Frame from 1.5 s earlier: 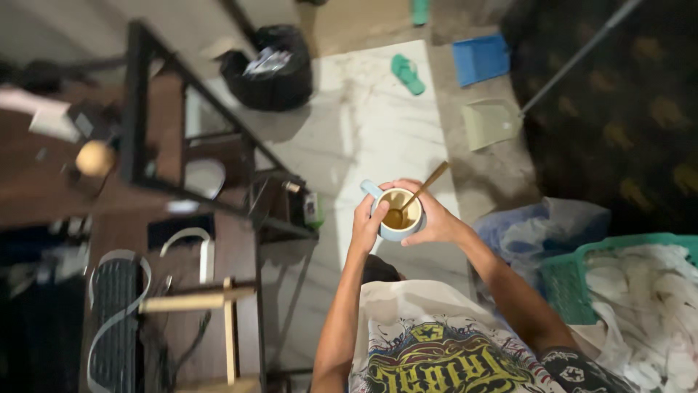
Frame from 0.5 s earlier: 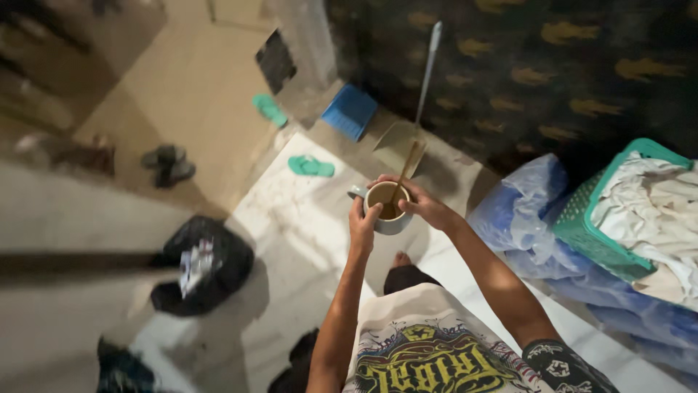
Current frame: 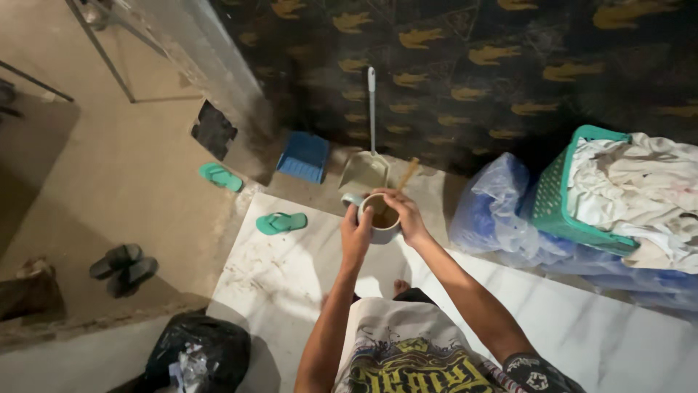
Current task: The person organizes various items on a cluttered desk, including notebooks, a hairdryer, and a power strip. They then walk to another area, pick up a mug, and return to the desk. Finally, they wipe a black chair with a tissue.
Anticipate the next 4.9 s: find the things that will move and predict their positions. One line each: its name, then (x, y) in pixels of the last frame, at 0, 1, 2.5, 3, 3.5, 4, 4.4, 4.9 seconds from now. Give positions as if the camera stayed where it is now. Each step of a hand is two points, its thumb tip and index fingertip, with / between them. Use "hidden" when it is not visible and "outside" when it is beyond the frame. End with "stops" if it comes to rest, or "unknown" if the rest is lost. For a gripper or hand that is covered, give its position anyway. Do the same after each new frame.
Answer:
light blue mug with spoon: (380, 217) (303, 179) (248, 147) (202, 107) (105, 60) (102, 58) (117, 73) (204, 183)
left hand: (369, 209)/(369, 202) (293, 162)/(283, 148) (242, 128)/(239, 129) (193, 87)/(192, 91) (94, 40)/(91, 44) (88, 36)/(86, 40) (108, 52)/(106, 53) (205, 168)/(205, 159)
right hand: (389, 197)/(378, 194) (314, 157)/(307, 154) (261, 128)/(263, 126) (216, 92)/(219, 90) (120, 47)/(124, 47) (120, 46)/(124, 44) (132, 60)/(137, 59) (220, 177)/(233, 173)

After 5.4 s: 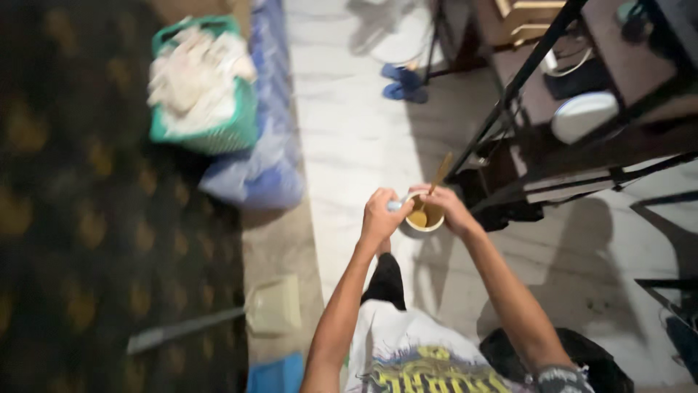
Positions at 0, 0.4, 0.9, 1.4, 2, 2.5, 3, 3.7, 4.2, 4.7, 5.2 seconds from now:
light blue mug with spoon: (423, 213) (434, 65) outside outside outside outside outside outside outside outside hidden
left hand: (410, 202)/(396, 199) (424, 56)/(426, 40) outside outside outside outside outside outside outside outside outside
right hand: (422, 198)/(412, 191) (441, 55)/(436, 50) outside outside outside outside outside outside outside outside (369, 3)/(376, 8)

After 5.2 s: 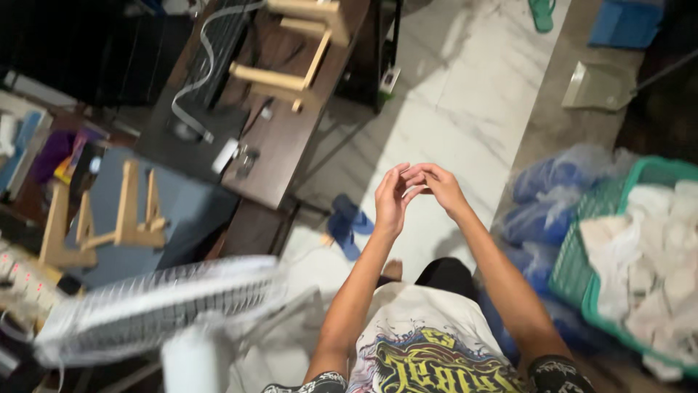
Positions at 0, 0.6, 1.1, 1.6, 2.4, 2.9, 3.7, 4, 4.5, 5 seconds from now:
left hand: (392, 172)/(405, 165) outside outside outside outside outside outside outside outside outside
right hand: (422, 173)/(414, 169) (481, 2)/(470, 8) outside outside outside outside outside outside outside outside

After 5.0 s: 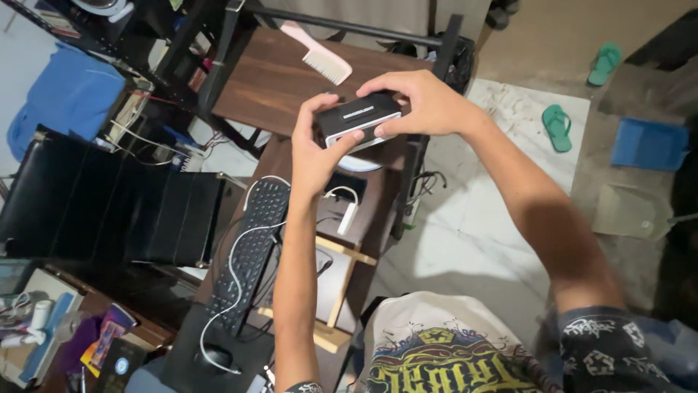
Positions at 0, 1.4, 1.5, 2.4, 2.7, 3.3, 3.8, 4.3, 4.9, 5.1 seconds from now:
black rectangular speaker clock: (359, 120) (309, 171) (310, 173) (275, 269) (292, 372) outside outside outside outside outside
small black clamp holder: (338, 120) (338, 120) (338, 120) (283, 204) (277, 307) (315, 365) (311, 369) (310, 369) (285, 341) (311, 260)
left hand: (361, 137)/(334, 99) (328, 177)/(304, 148) (326, 177)/(303, 149) (277, 268)/(250, 261) (290, 362)/(262, 367) (312, 386)/outside outside outside/(299, 389) (303, 344)/(256, 342) (330, 278)/(304, 257)
right hand: (382, 135)/(363, 95) (325, 187)/(320, 153) (323, 196)/(318, 156) (296, 222)/(264, 186) (294, 328)/(252, 304) (325, 373)/(293, 354) (326, 374)/(291, 356) (324, 374)/(289, 356) (301, 347)/(256, 331) (318, 281)/(278, 244)

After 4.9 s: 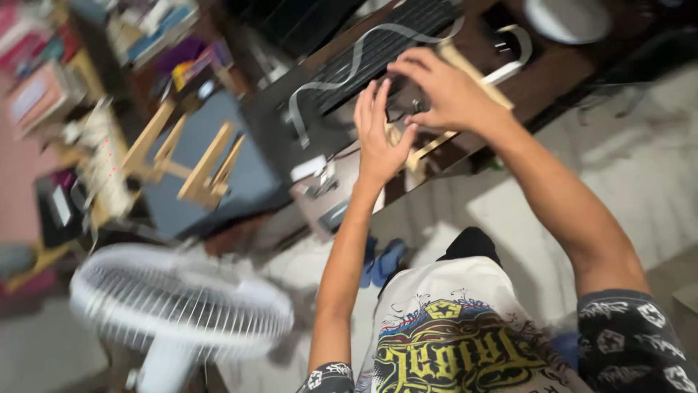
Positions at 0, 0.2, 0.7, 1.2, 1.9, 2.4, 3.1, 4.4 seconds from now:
small black clamp holder: (409, 104) (529, 8) outside outside stops
left hand: (413, 126)/(386, 82) (508, 63)/(516, 7) outside outside outside outside outside outside
right hand: (413, 126)/(394, 70) (509, 44)/outside outside outside outside outside outside outside

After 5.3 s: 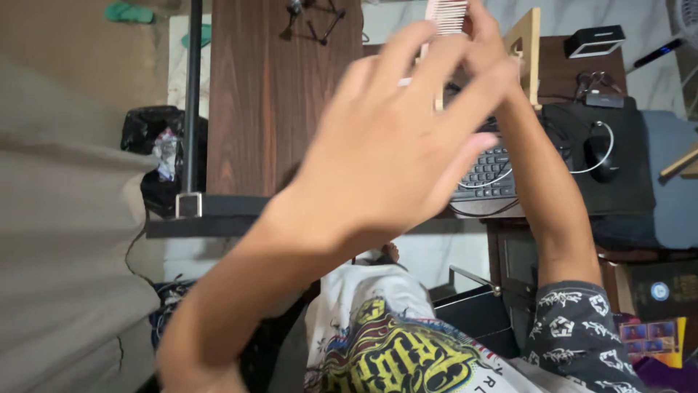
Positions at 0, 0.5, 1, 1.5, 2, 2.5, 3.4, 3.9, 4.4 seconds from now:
pink comb: (442, 22) (398, 93) (354, 175) (350, 162) (350, 156) (347, 167) (365, 177) stops
left hand: (479, 149)/(507, 64) (482, 166)/(498, 102) (408, 163)/(406, 155) (364, 185)/(341, 180) (343, 179)/(326, 176) (346, 182)/(332, 180) (345, 115)/(334, 111) (349, 143)/(338, 146) (355, 136)/(340, 132)
right hand: (436, 39)/(442, 10) (388, 97)/(387, 58) (337, 147)/(324, 123) (341, 150)/(328, 141) (360, 144)/(350, 142) (375, 137)/(365, 136) (370, 114)/(362, 112) (317, 101)/(310, 87) (345, 81)/(343, 66)

